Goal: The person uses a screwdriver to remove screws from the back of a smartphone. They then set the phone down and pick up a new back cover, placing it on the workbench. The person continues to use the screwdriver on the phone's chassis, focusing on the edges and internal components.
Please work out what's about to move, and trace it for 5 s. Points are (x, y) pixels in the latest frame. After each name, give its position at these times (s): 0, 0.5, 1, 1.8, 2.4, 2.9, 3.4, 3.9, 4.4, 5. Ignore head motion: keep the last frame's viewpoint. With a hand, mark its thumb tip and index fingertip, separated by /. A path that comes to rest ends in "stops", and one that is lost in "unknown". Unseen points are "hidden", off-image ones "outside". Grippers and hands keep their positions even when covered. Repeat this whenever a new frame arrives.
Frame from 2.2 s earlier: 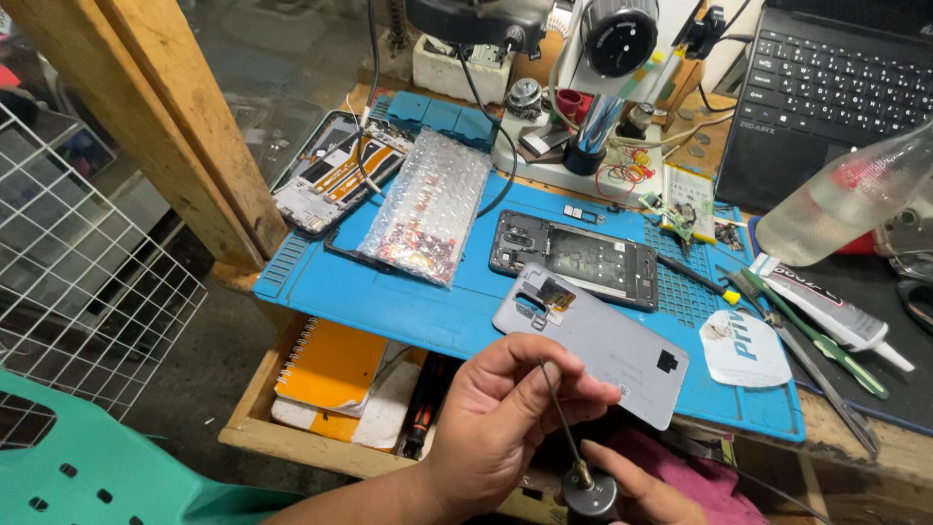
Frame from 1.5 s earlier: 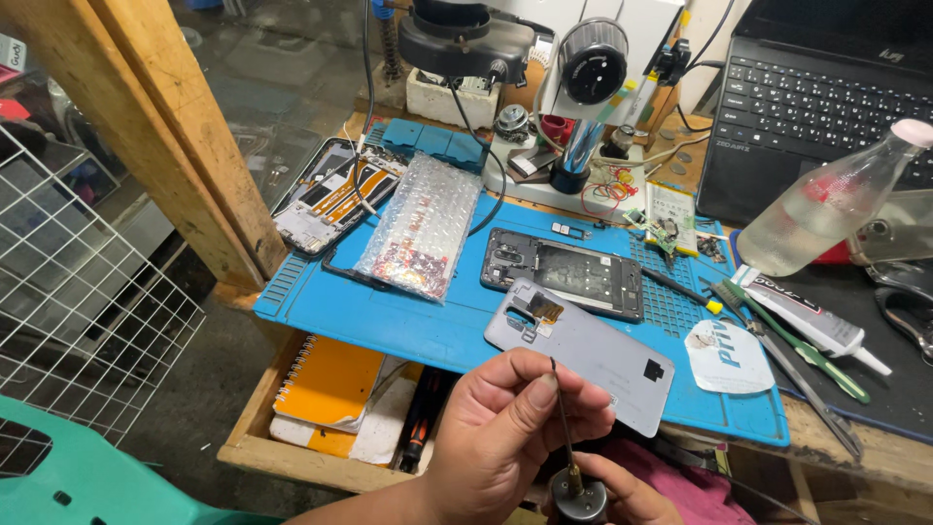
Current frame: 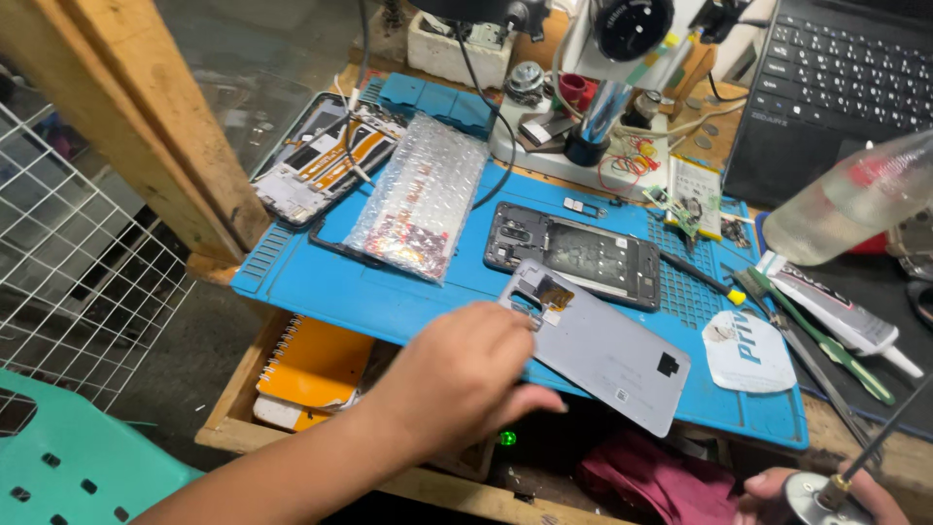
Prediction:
black rotary tool with thin metal shaft: (828, 496) (829, 457) (765, 437) (674, 383) (666, 379) (666, 378) (663, 380) (653, 379) stops
silver phone back cover: (595, 347) (568, 325) (604, 362) (603, 396) stops
left hand: (548, 386)/(513, 353) (500, 296)/(470, 254) (578, 403)/(562, 287) (531, 399)/(542, 353) (530, 394)/(539, 352) stops
right hand: (853, 470)/(768, 477) (814, 507)/(854, 435) (773, 481)/(795, 414) (713, 429)/(670, 373) (702, 421)/(655, 373) (702, 415)/(657, 369) (701, 415)/(656, 371) (693, 421)/(646, 370) (688, 419)/(642, 373) (687, 415)/(640, 371)

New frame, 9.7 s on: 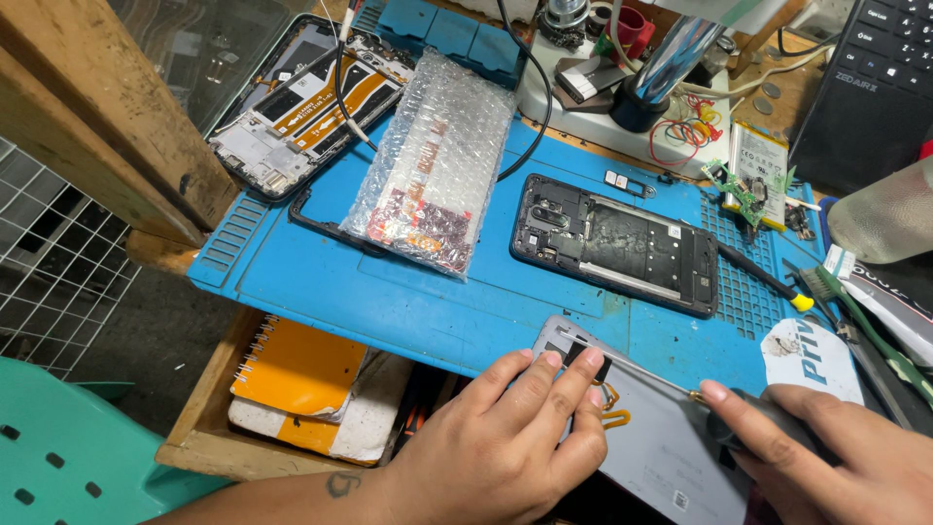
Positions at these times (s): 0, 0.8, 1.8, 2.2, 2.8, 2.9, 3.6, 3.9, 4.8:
black rotary tool with thin metal shaft: (710, 408) (711, 411) (721, 419) (718, 415) (702, 402) (697, 407) (823, 408) outside outside
silver phone back cover: (640, 430) (644, 432) (645, 434) (649, 437) (654, 435) (654, 435) (657, 438) (664, 451) (716, 386)
left hand: (588, 440)/(575, 405) (586, 441)/(578, 404) (585, 445)/(578, 404) (588, 446)/(580, 405) (587, 451)/(580, 409) (588, 451)/(579, 413) (578, 448)/(587, 401) (561, 424)/(595, 363) (637, 441)/(647, 295)
right hand: (754, 448)/(714, 403) (750, 462)/(709, 402) (759, 469)/(723, 411) (757, 468)/(718, 406) (741, 458)/(701, 397) (738, 465)/(696, 402) (835, 464)/(831, 400) outside outside

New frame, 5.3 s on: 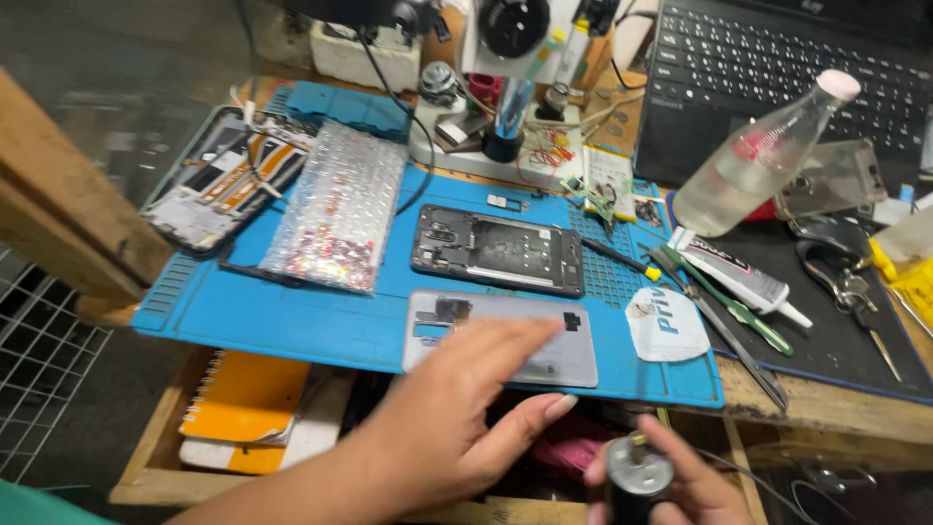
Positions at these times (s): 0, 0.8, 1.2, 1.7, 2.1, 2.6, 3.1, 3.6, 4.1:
black rotary tool with thin metal shaft: (637, 455) (532, 474) (700, 432) (697, 429) (685, 424) (692, 423) (695, 426) (609, 397) (567, 383)
silver phone back cover: (500, 338) (500, 338) (471, 344) (475, 349) (236, 190) (268, 188) stops
black open phone chassis: (497, 249) (497, 249) (497, 249) (497, 249) (497, 249) (495, 240) (497, 245) (504, 272) (497, 275)
left hand: (555, 406)/(549, 328) (435, 345)/(480, 329) (456, 407)/(441, 320) (376, 405)/(411, 279) (301, 208)/(201, 173) (427, 284)/(425, 193) (452, 291)/(439, 212) (478, 311)/(487, 260) (470, 320)/(476, 258)
right hand: (665, 513)/(647, 426) (565, 497)/(549, 450) (669, 408)/(620, 432) (687, 402)/(638, 437) (691, 401)/(640, 445) (700, 400)/(642, 443) (702, 402)/(642, 442) (619, 434)/(629, 390) (582, 417)/(576, 367)

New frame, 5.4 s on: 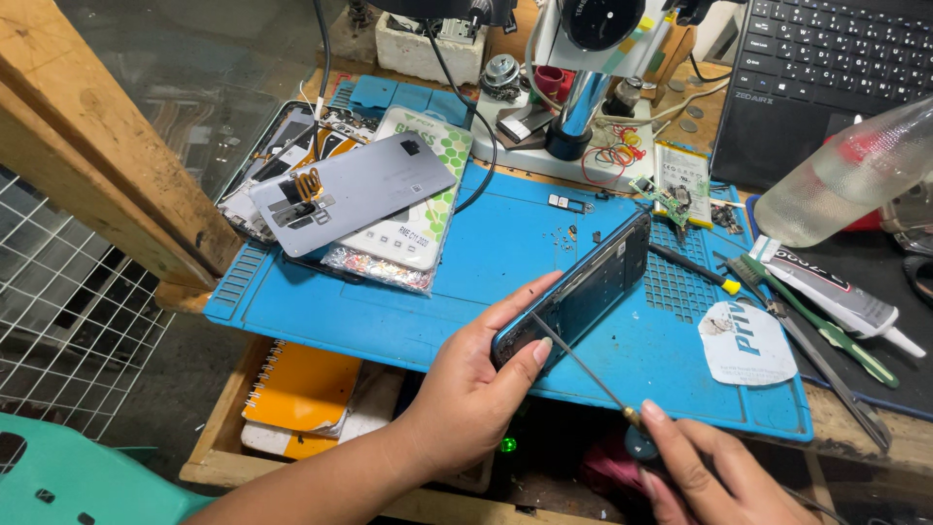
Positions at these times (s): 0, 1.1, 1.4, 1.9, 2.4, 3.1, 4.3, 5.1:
black rotary tool with thin metal shaft: (637, 424) (642, 414) (647, 414) (643, 420) (647, 420) (649, 419) (663, 419) (656, 430)
black open phone chassis: (573, 299) (582, 313) (583, 315) stops
left hand: (547, 348)/(560, 283) (545, 352)/(563, 293) (547, 351)/(567, 295) (549, 355)/(566, 298) (547, 357)/(564, 296) (546, 357)/(563, 297) (545, 365)/(566, 302) (548, 369)/(570, 304)
right hand: (647, 471)/(648, 411) (649, 460)/(656, 405) (652, 461)/(659, 408) (651, 468)/(658, 410) (651, 467)/(660, 408) (656, 468)/(664, 410) (666, 467)/(679, 410) (658, 473)/(671, 418)

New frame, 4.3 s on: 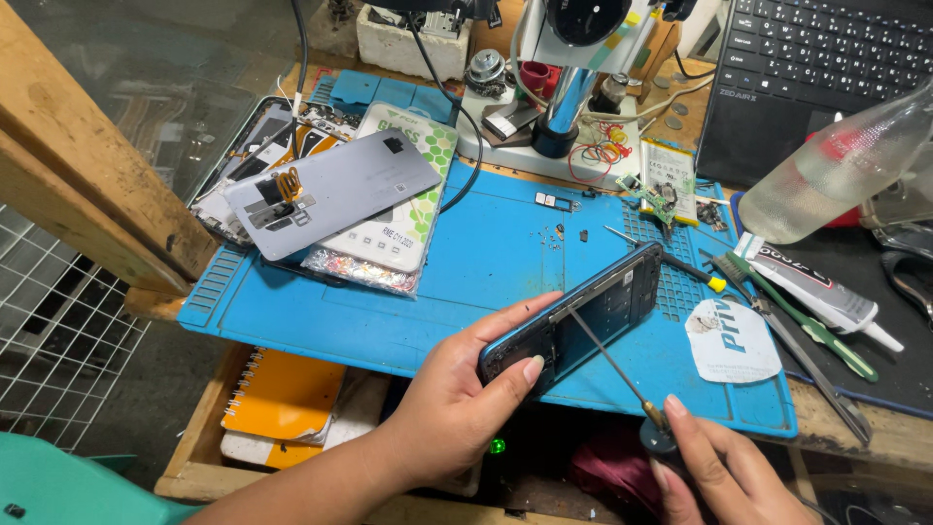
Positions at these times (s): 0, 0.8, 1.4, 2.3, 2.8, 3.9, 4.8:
black rotary tool with thin metal shaft: (655, 419) (648, 430) (649, 423) (651, 427) (678, 432) (660, 428) (646, 429)
right hand: (658, 467)/(671, 410) (651, 472)/(664, 418) (653, 467)/(666, 414) (653, 473)/(664, 420) (679, 480)/(695, 427) (660, 470)/(677, 416) (648, 469)/(667, 416)

